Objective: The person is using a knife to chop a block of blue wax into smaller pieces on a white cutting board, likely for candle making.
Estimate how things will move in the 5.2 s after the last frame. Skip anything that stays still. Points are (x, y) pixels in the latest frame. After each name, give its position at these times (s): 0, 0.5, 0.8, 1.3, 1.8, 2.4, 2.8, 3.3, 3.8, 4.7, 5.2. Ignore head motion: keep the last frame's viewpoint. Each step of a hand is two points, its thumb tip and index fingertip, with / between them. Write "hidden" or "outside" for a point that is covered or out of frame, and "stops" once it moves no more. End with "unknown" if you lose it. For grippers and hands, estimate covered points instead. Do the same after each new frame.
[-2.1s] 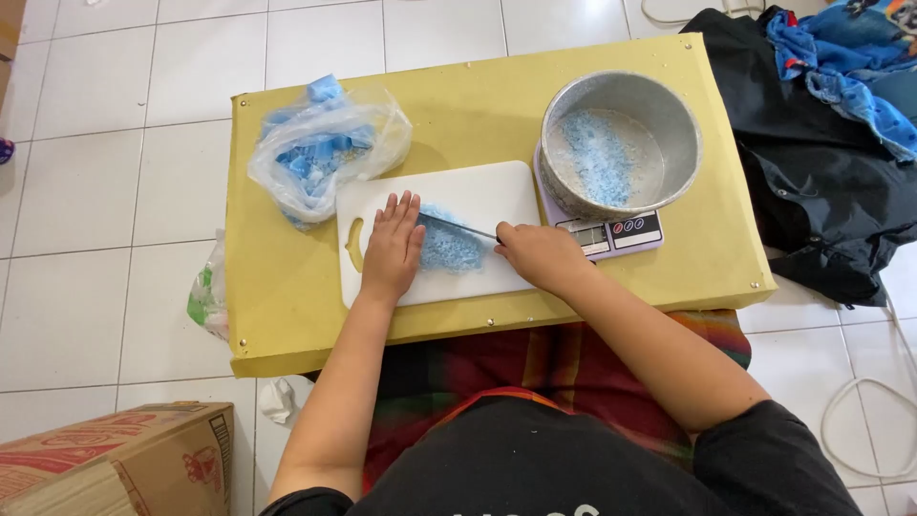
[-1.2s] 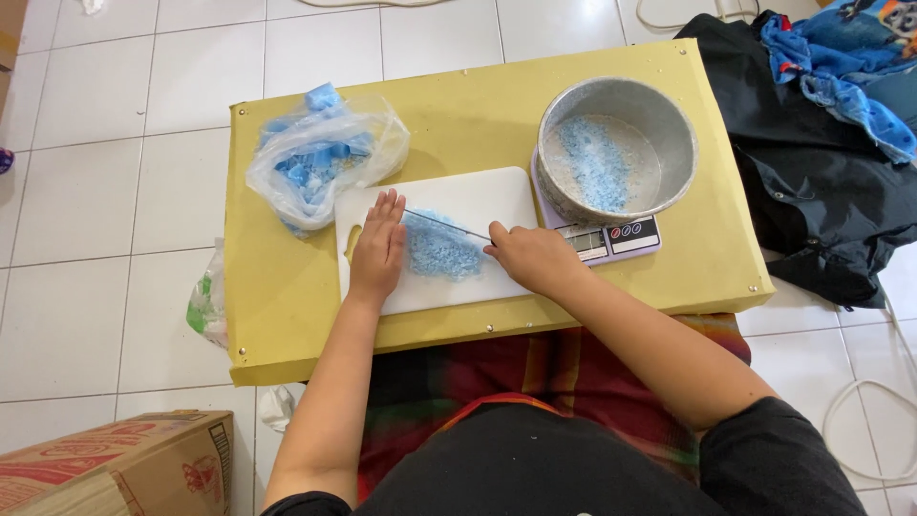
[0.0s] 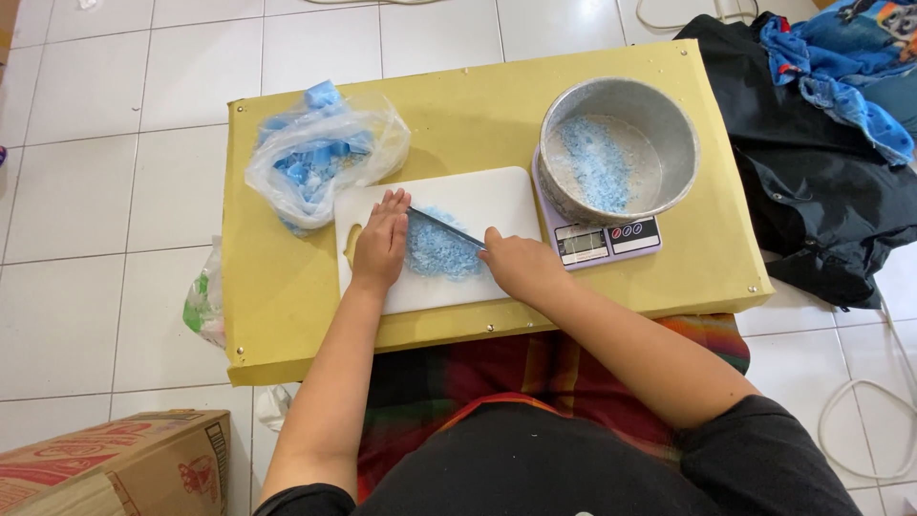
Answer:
kitchen knife: (454, 232) (451, 230) (451, 238) (454, 223) (458, 223) (459, 225) (448, 229) (475, 223) (465, 225) stops
left hand: (405, 217)/(411, 195) (403, 216)/(410, 196) (399, 216)/(408, 196) (404, 222)/(406, 197) (403, 226)/(407, 200) (406, 224)/(407, 203) (387, 219)/(381, 186) (432, 215)/(434, 210) (407, 213)/(416, 190) (409, 229)/(419, 204) (405, 225)/(418, 201)
right hand: (485, 253)/(499, 256) (483, 253)/(496, 256) (483, 265)/(494, 265) (491, 242)/(502, 236) (493, 239)/(507, 232) (494, 238)/(504, 235) (495, 249)/(505, 247) (511, 257)/(519, 252) (505, 255)/(512, 249) (506, 244)/(517, 243) (503, 242)/(512, 244)

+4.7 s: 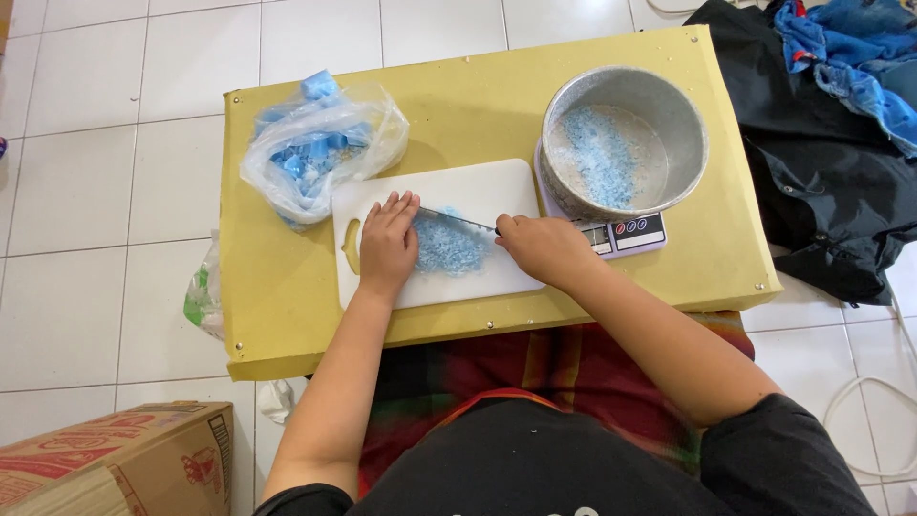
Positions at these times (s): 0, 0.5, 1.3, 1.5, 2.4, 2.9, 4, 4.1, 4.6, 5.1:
kitchen knife: (464, 222) (461, 219) (457, 228) (458, 231) (465, 222) (462, 230) (489, 221) (487, 223) (446, 244) (439, 256)
left hand: (409, 224)/(419, 199) (404, 220)/(418, 196) (403, 223)/(419, 196) (403, 223)/(419, 197) (413, 214)/(427, 183) (426, 226)/(426, 205) (403, 211)/(402, 192) (418, 212)/(419, 193) (407, 232)/(403, 193) (410, 234)/(405, 203)
right hand: (507, 241)/(518, 240) (504, 239)/(513, 241) (494, 253)/(505, 256) (492, 258)/(502, 258) (497, 250)/(508, 253) (501, 264)/(509, 264) (525, 269)/(526, 249) (522, 271)/(523, 250) (491, 285)/(502, 279) (484, 301)/(491, 295)

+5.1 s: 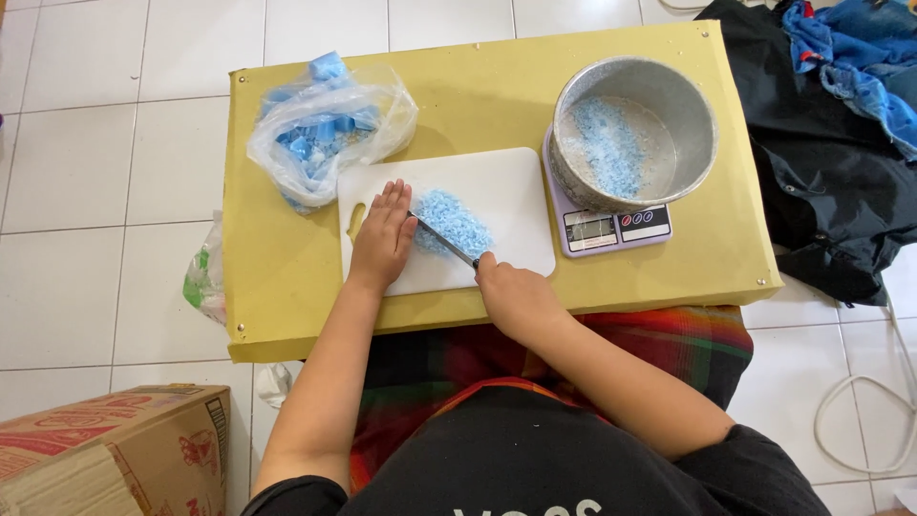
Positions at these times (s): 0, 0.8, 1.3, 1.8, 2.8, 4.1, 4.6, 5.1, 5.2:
kitchen knife: (446, 242) (443, 239) (449, 243) (444, 243) (442, 249) (466, 230) (458, 226) stops
left hand: (417, 219)/(412, 188) (407, 216)/(407, 189) (412, 216)/(410, 189) (410, 215)/(409, 188) (404, 220)/(406, 195) (429, 211)/(431, 184) (421, 210)/(424, 181) stops
right hand: (490, 288)/(497, 282) (501, 282)/(494, 260) (501, 286)/(497, 265) (494, 287)/(490, 264) (493, 292)/(491, 272) (509, 263)/(513, 264) (508, 256)/(509, 256) (496, 267)/(504, 260) (491, 264)/(504, 261)

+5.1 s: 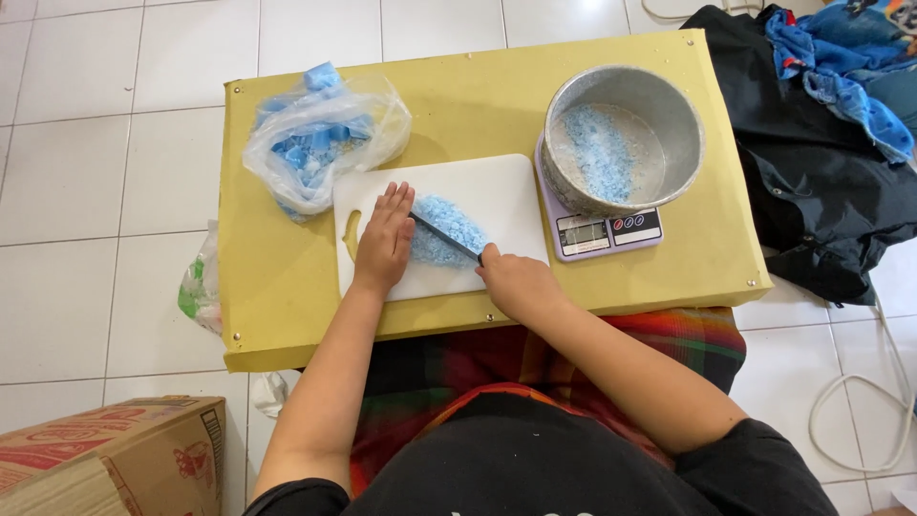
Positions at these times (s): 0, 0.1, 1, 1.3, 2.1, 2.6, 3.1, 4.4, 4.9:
right hand: (488, 273)/(496, 266) (484, 270)/(496, 267) (483, 268)/(493, 267) (484, 266)/(494, 267) (486, 269)/(491, 268) (483, 271)/(490, 266) (494, 251)/(503, 250) stops

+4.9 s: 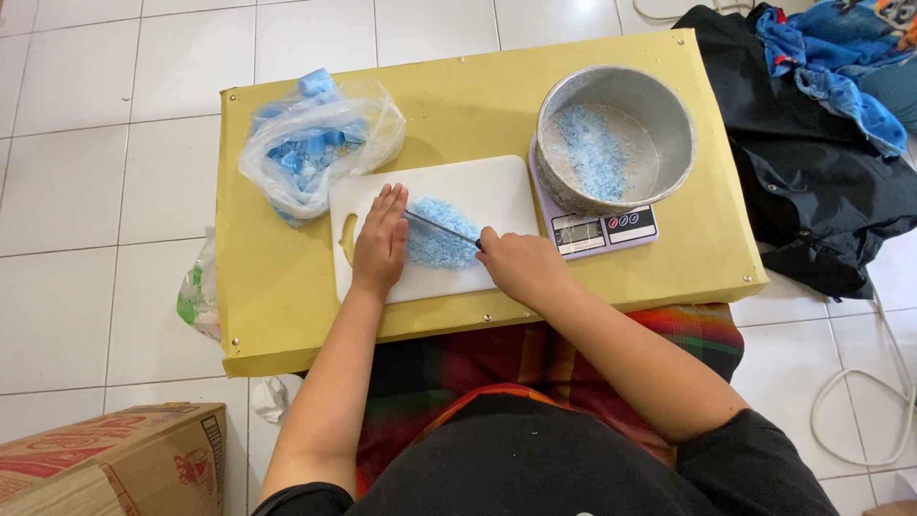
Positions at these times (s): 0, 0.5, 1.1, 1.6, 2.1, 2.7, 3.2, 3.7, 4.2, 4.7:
kitchen knife: (447, 229) (451, 227) (452, 221) (455, 219) (454, 222) (454, 208) stops
right hand: (486, 255)/(497, 253) (488, 248)/(497, 246) (491, 245)/(504, 242) (494, 238)/(502, 232) (492, 243)/(504, 241) (494, 231)/(504, 228) (490, 229)/(497, 228) (482, 229)/(492, 224) (487, 228)/(494, 230) (492, 236)/(495, 238)

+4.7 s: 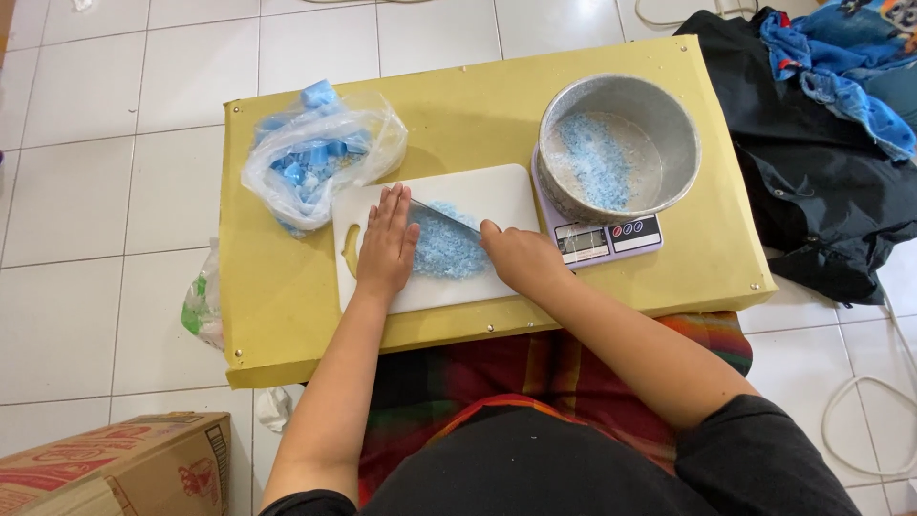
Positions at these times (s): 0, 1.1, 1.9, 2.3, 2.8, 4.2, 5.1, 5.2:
kitchen knife: (453, 221) (463, 218) (464, 231) (460, 236) (461, 245) stops
left hand: (419, 225)/(410, 191) (419, 226)/(417, 195) (416, 227)/(425, 201) (416, 232)/(422, 206) (415, 248)/(417, 220) (415, 254)/(417, 220) (418, 260)/(418, 222) (405, 255)/(404, 215)
right hand: (496, 245)/(499, 247) (499, 235)/(511, 236) (497, 254)/(511, 258) (504, 266)/(509, 265) (497, 264)/(514, 266) (493, 272)/(507, 273) stops

